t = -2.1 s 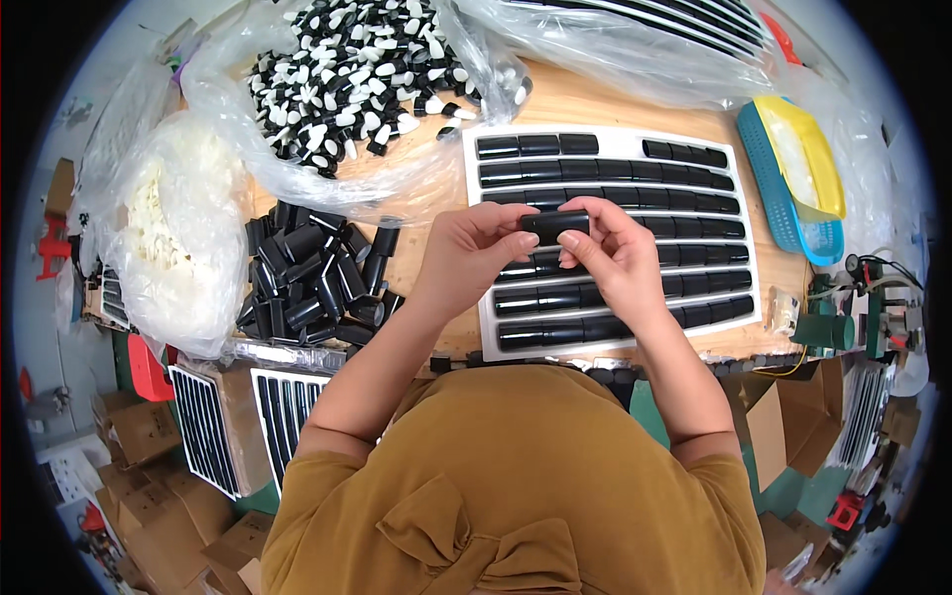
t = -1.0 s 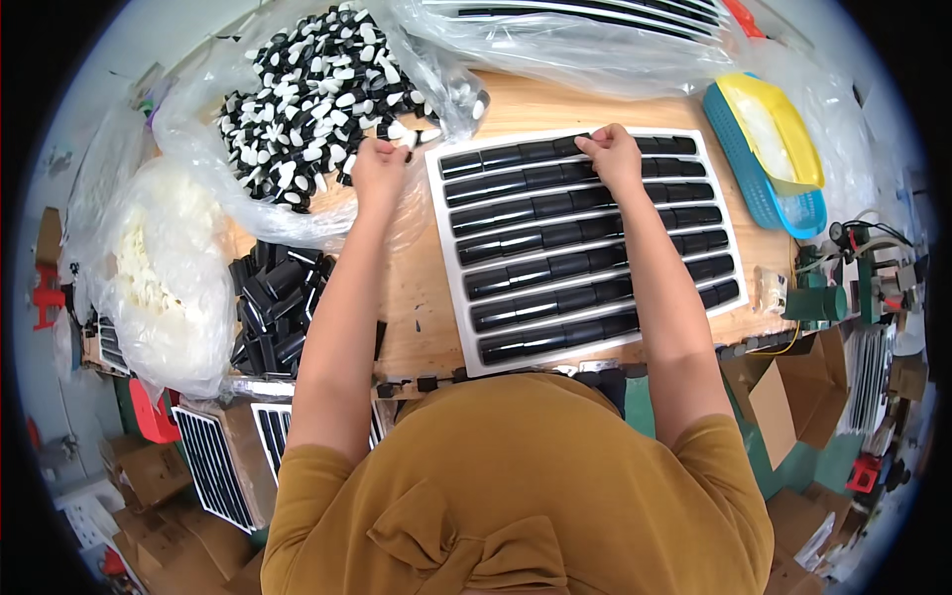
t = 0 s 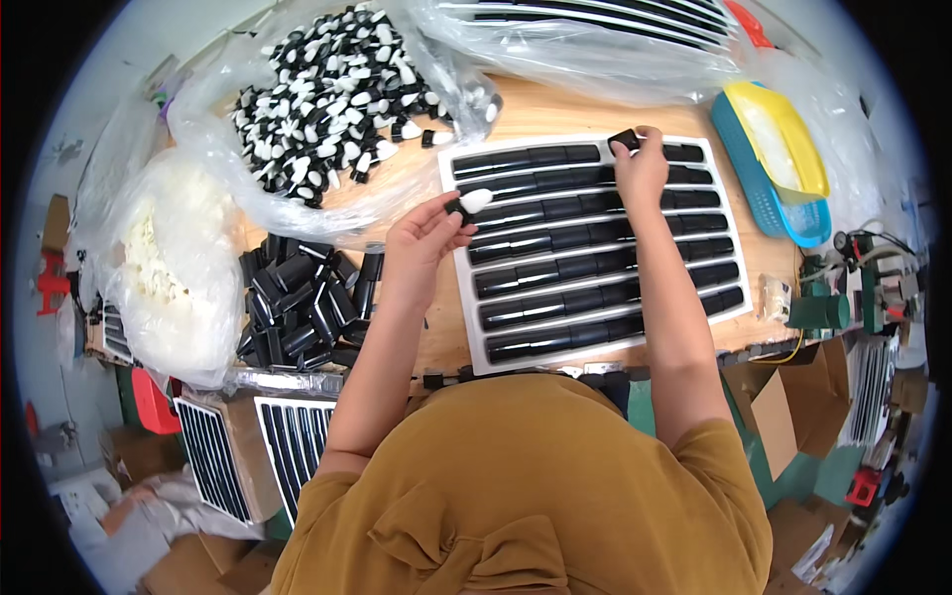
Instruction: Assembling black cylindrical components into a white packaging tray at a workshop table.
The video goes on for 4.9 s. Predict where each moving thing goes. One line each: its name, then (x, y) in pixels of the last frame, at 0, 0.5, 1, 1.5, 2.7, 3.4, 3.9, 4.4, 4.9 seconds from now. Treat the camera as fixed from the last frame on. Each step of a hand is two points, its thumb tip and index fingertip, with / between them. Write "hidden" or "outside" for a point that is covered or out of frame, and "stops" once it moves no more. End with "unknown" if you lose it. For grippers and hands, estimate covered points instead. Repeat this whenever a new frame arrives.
glossy black tube: (625, 141) (519, 230) (519, 246) (632, 148) (613, 151) stops
glossy black tube: (653, 150) (653, 150) (653, 150) (653, 150) (653, 150) (547, 206) (526, 239) (524, 222) (647, 149)
white sponge tip on black base: (467, 205) (491, 235) (493, 248) hidden hidden hidden hidden hidden hidden
white sponge tip on black base: hidden hidden hidden (345, 158) (436, 193) (498, 215) (499, 241) hidden hidden
left hand: (455, 215)/(454, 197) (488, 245)/(491, 220) (496, 261)/(503, 231) (358, 165)/(345, 161) (434, 200)/(427, 188) (483, 231)/(482, 205) (502, 258)/(505, 225) (480, 210)/(482, 194) (357, 185)/(345, 176)
right hand: (616, 145)/(636, 132) (537, 233)/(530, 211) (528, 259)/(522, 233) (632, 152)/(643, 140) (652, 147)/(676, 151) (561, 204)/(554, 187) (539, 245)/(534, 222) (547, 224)/(544, 204) (650, 145)/(665, 150)

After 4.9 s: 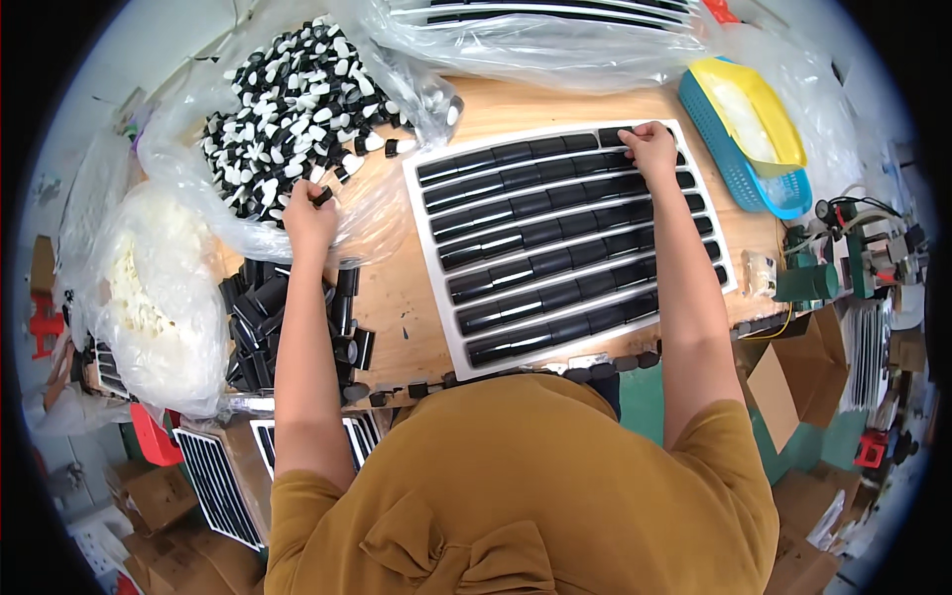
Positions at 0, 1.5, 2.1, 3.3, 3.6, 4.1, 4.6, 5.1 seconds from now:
glossy black tube: hidden (645, 130) (507, 251) (477, 298) (489, 308) (490, 316) (481, 293) (478, 297)
white sponge tip on black base: (324, 193) (459, 201) (477, 238) (465, 239) (479, 244) (484, 251) (474, 245) (476, 238)
left hand: (328, 201)/(315, 193) (452, 222)/(448, 205) (468, 253)/(466, 226) (476, 260)/(459, 228) (480, 270)/(467, 243) (464, 273)/(474, 250) (451, 236)/(468, 231) (450, 247)/(463, 228)
right hand: (619, 132)/(634, 136) (634, 127)/(659, 123) (497, 222)/(501, 235) (498, 242)/(490, 245) (501, 256)/(494, 246) (500, 270)/(499, 254) (490, 241)/(492, 243) (494, 245)/(490, 241)

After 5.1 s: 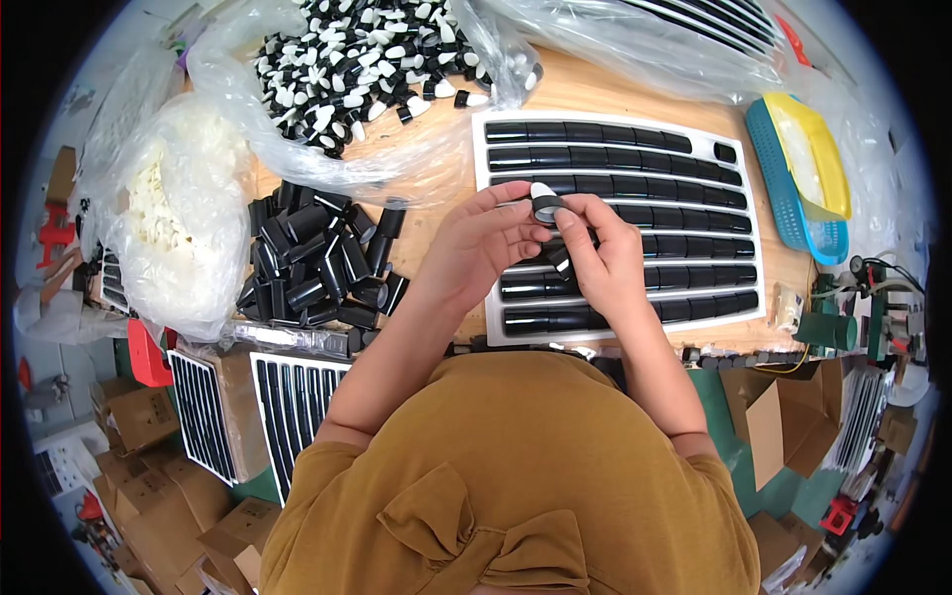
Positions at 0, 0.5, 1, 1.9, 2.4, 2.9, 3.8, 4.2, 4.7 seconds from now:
glossy black tube: (564, 259) (584, 287) (584, 327) (575, 216) (570, 224) (569, 233) (552, 213) (455, 267) (505, 239)
white sponge tip on black base: (546, 204) (521, 198) (516, 246) (528, 230) (534, 224) (535, 227) (523, 204) hidden hidden
left hand: (519, 206)/(533, 191) (500, 196)/(526, 185) (535, 268)/(540, 235) (530, 254)/(531, 233) (533, 245)/(532, 215) (535, 244)/(538, 212) (524, 226)/(527, 202) (419, 163)/(426, 147) (478, 236)/(479, 196)
right hand: (563, 215)/(558, 210) (578, 235)/(569, 202) (567, 292)/(540, 248) (583, 218)/(576, 198) (581, 230)/(575, 212) (583, 238)/(575, 221) (560, 220)/(550, 211) (471, 271)/(464, 254) (451, 314)/(448, 286)

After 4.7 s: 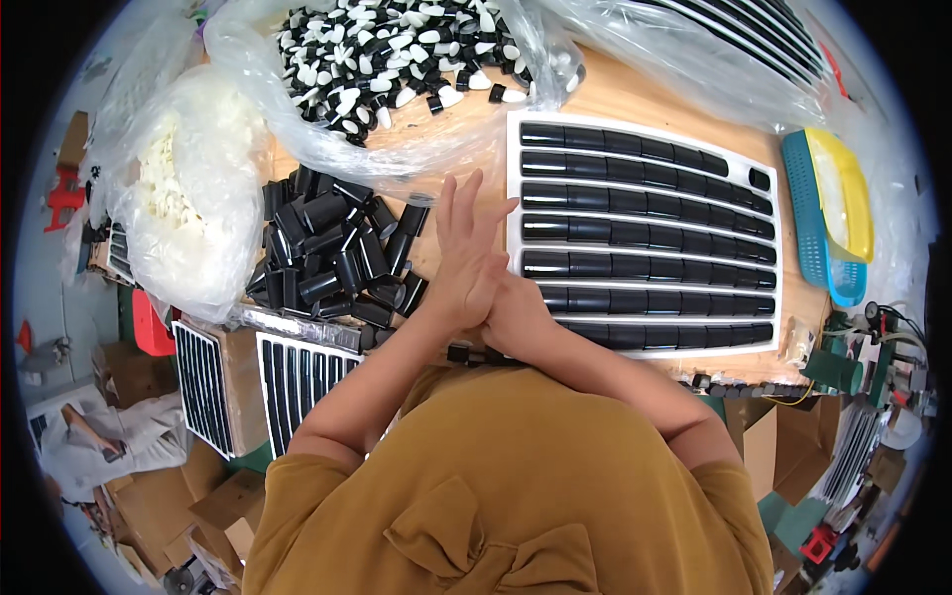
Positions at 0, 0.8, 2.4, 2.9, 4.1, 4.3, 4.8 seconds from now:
glossy black tube: (537, 257) (656, 218) (737, 173) stops
glossy black tube: (759, 178) (759, 178) (757, 176) (763, 169) (604, 268) (603, 266) (516, 277)
white sponge tip on black base: hidden (439, 94) (521, 199) (552, 206) (570, 265) (570, 261) hidden
left hand: (508, 250)/(512, 205) (436, 104)/(428, 94) (512, 212)/(511, 193) (531, 219)/(533, 194) (570, 286)/(583, 253) (572, 265)/(582, 249) (483, 152)/(521, 157)
right hand: (469, 319)/(468, 291) (669, 211)/(665, 212) (752, 173)/(769, 181) (759, 173)/(762, 170) (614, 283)/(609, 254) (617, 274)/(604, 251) (523, 287)/(523, 263)

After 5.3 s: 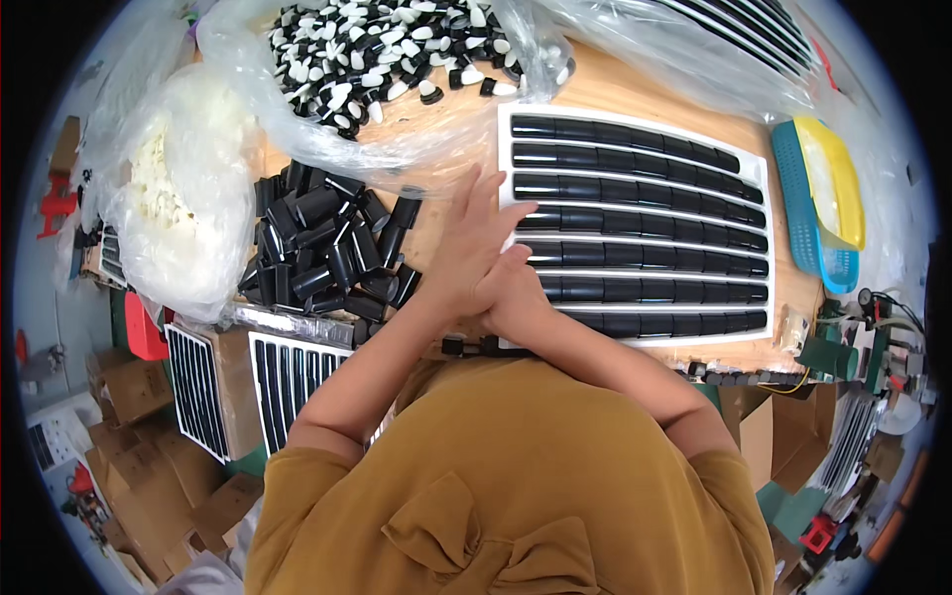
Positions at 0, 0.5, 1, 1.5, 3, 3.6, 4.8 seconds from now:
glossy black tube: (528, 232) (547, 194) (717, 180) (742, 158) hidden hidden hidden
white tray of black tubes: (640, 229) (640, 229) (640, 229) (651, 239) (664, 170) (347, 302) (300, 448)
left hand: (518, 245)/(529, 206) (402, 189)/(411, 173) (483, 279)/(482, 265) (491, 290)/(491, 281) (533, 273)/(538, 246) (248, 531)/(235, 494) (342, 537)/(336, 528)
right hand: (474, 296)/(472, 282) (555, 202)/(556, 209) (729, 186)/(737, 181) (748, 160)/(763, 166) (790, 145)/(792, 146) outside (266, 330)/(270, 324)

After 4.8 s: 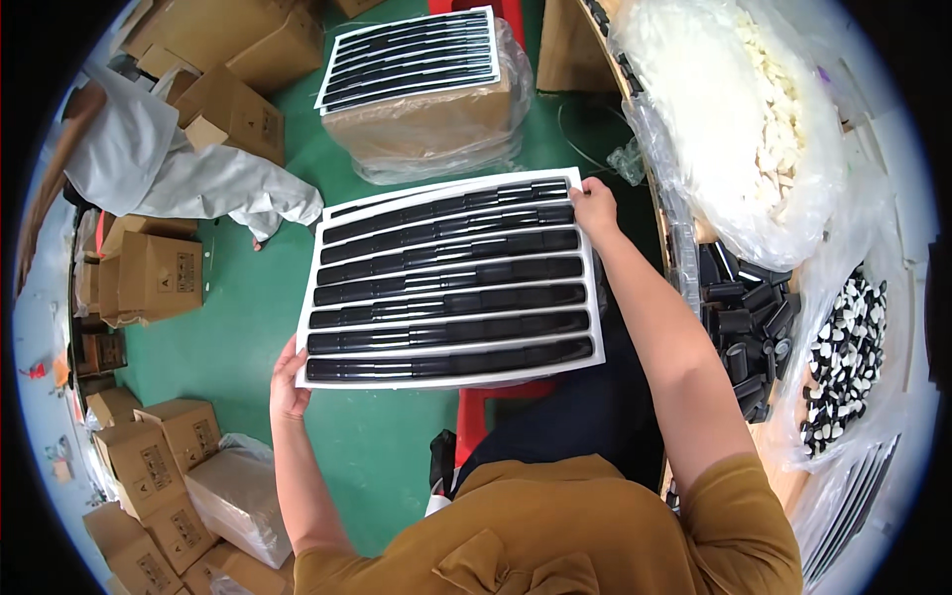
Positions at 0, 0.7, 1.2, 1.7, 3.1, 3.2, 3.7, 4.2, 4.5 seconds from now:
white tray of black tubes: (449, 283) (454, 279) (462, 278) (517, 304) hidden hidden hidden hidden hidden
white tray of black tubes: (867, 506) (867, 506) (867, 506) (867, 506) (863, 482) (860, 493) (870, 490) stops
left hand: (303, 351)/(306, 331) (326, 344)/(325, 333) (331, 350)/(323, 339) (323, 304)/(304, 294) (894, 419)/(889, 411) (892, 430)/(886, 422) (907, 431)/(903, 425) (908, 418)/(903, 413) (910, 415)/(906, 410)
right hand: (571, 190)/(577, 193) (576, 215)/(580, 209) (583, 219)/(586, 216) (684, 301)/(672, 288) (842, 543)/(840, 540) (840, 546)/(838, 544) (843, 549)/(840, 553) (844, 539)/(843, 539) (855, 542)/(851, 547)

